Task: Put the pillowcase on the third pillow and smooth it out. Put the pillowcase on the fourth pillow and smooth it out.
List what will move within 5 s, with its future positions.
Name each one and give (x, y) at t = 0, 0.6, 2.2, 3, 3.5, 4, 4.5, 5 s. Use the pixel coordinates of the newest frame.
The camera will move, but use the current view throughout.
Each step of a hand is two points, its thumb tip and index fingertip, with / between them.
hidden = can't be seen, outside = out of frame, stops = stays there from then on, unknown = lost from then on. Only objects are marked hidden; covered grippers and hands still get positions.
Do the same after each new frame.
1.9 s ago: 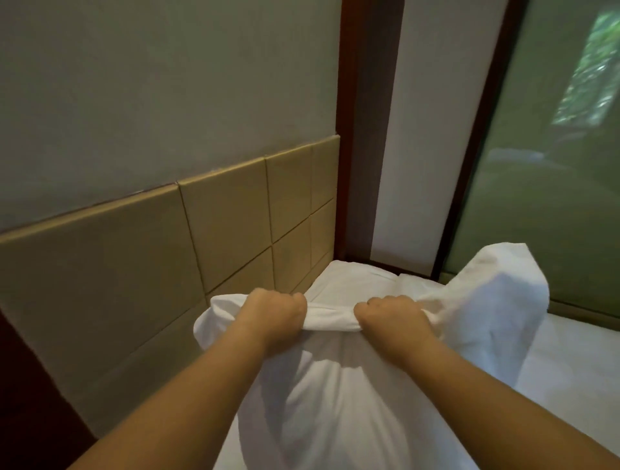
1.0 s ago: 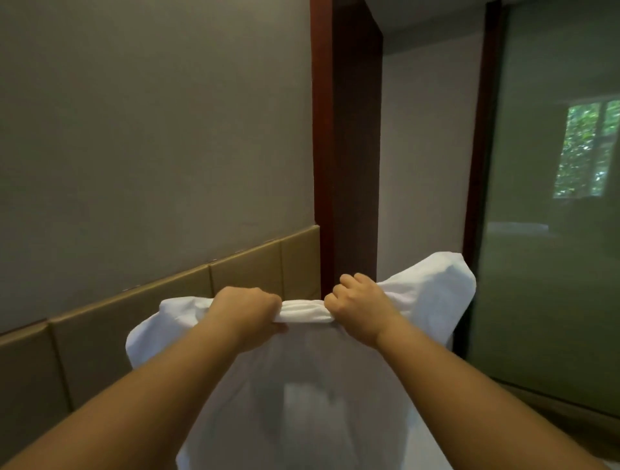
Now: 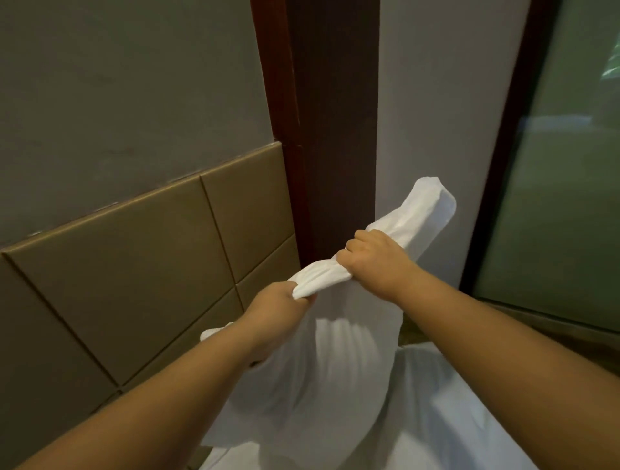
white wrinkled pillow: (315, 368) (325, 335) (265, 354) (296, 343) (253, 347) (226, 405) stops
left hand: (314, 287)/(311, 305) (315, 222)/(315, 243) (194, 319)/(189, 305) unknown
right hand: (361, 276)/(353, 267) (370, 223)/(360, 217) (244, 282)/(230, 267) (276, 235)/(279, 236) (251, 292)/(248, 272) (160, 399)/(171, 377) unknown

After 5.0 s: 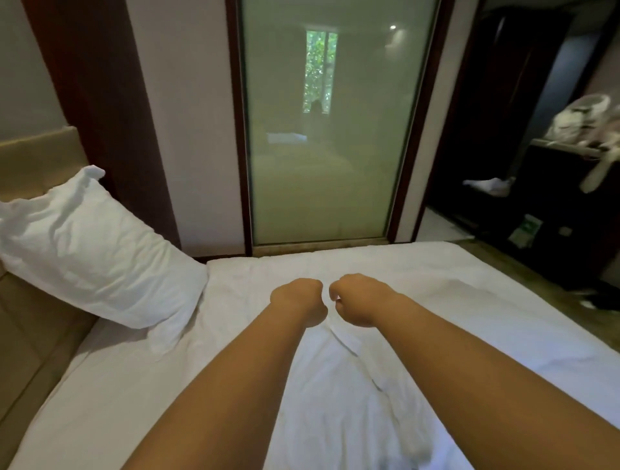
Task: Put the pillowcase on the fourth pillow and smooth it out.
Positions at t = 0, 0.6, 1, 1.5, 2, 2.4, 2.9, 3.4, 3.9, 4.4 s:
white smooth pillow with flanged case: (475, 354) (475, 354) (475, 354) (475, 354) (445, 337) (458, 318) (528, 271) outside (572, 253) (465, 300)
left hand: (314, 302)/(315, 298) (582, 332)/(571, 328) (476, 357)/(472, 353) (401, 353)/(383, 370) (395, 363)/(387, 369) (402, 344)/(402, 350) (460, 243)/(453, 248) (520, 157)/(539, 147) (444, 251)/(429, 248) (382, 270)/(369, 276)
right hand: (341, 296)/(333, 295) outside/(616, 316) (522, 333)/(507, 330) (414, 349)/(402, 347) (407, 361)/(398, 364) (407, 340)/(397, 333) (453, 246)/(450, 243) (519, 149)/(509, 155) (455, 244)/(440, 241) (386, 265)/(387, 266)

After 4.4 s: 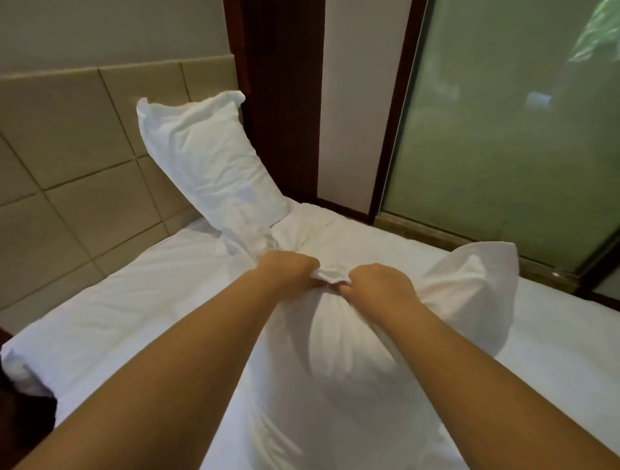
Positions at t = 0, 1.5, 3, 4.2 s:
white smooth pillow with flanged case: (349, 397) outside outside (32, 174)
left hand: (326, 279)/(309, 278) outside outside (2, 154)/outside
right hand: (332, 276)/(353, 282) outside outside/(8, 109) (50, 146)/(58, 145)

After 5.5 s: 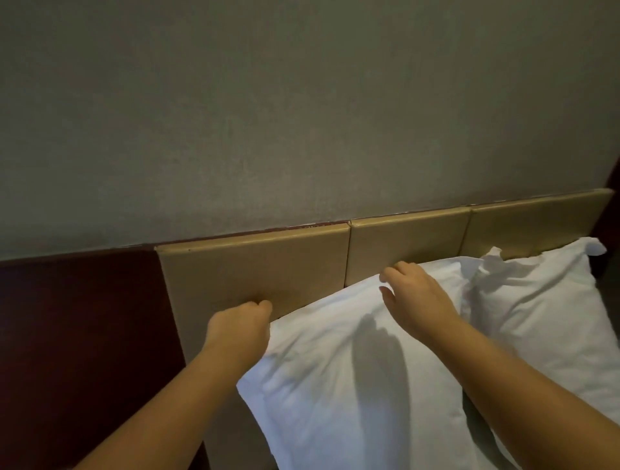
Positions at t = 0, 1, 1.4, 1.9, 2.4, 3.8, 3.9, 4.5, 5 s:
white wrinkled pillow: (552, 334) (552, 334) (552, 334) (552, 334) (552, 334) (577, 316) (571, 321) (545, 339) (525, 360)
white smooth pillow with flanged case: (368, 397) (332, 397) (325, 399) (360, 423) (401, 334) (459, 345) stops
left hand: (262, 316)/(260, 324) (229, 321)/(238, 311) (226, 326)/(234, 306) (374, 299)/(377, 287) (495, 296)/(491, 285) (471, 255)/(474, 262) (470, 252)/(473, 261) (526, 275)/(517, 269) outside
right hand: (379, 282)/(380, 278) (245, 333)/(253, 312) (248, 325)/(253, 311) (447, 318)/(443, 320) (522, 282)/(522, 269) (507, 267)/(499, 252) (515, 272)/(507, 256) (561, 361)/(548, 356) outside

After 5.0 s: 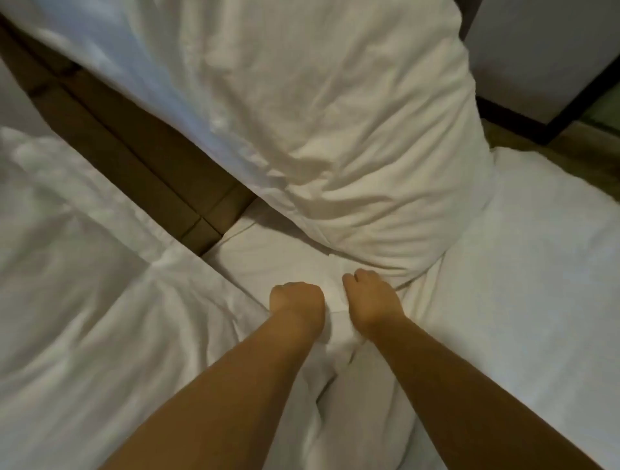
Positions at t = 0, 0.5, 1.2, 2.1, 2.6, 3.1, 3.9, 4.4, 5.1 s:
white wrinkled pillow: (320, 97) (351, 163) (342, 155) (300, 81) stops
white smooth pillow with flanged case: (97, 320) (97, 320) (97, 320) (97, 320) (172, 378) (159, 420) outside hidden hidden
left hand: (313, 307)/(308, 300) (323, 301)/(320, 298) (352, 380)/(342, 369) outside outside outside outside unknown
right hand: (356, 299)/(351, 287) (348, 301)/(346, 309) (352, 323)/(351, 314) outside outside outside outside unknown

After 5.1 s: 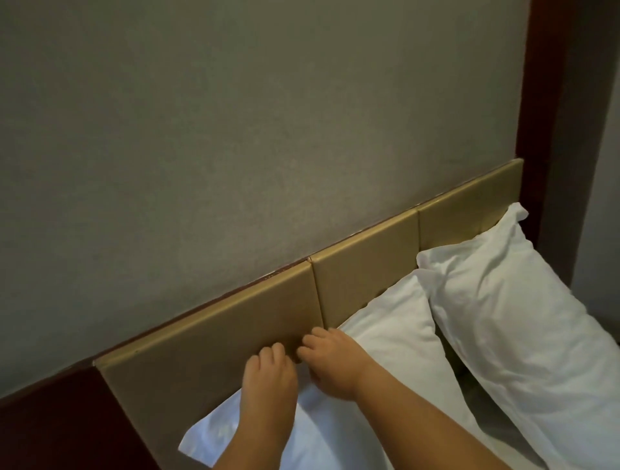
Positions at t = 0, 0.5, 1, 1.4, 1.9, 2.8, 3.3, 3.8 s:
white smooth pillow with flanged case: (354, 422) (347, 412) (347, 405) (348, 408) (368, 397) (364, 378) (352, 398) (345, 388)
left hand: (288, 368)/(286, 355) (299, 357)/(294, 340) (293, 327)/(286, 319) (291, 337)/(288, 326) (333, 350)/(328, 341) (346, 291)/(335, 290) (273, 385)/(268, 367) (253, 375)/(254, 350)
right hand: (310, 365)/(303, 357) (346, 330)/(343, 324) (349, 302)/(345, 299) (356, 304)/(349, 304) (381, 297)/(371, 295) (363, 279)/(364, 282) (286, 351)/(288, 348) (284, 350)/(276, 340)

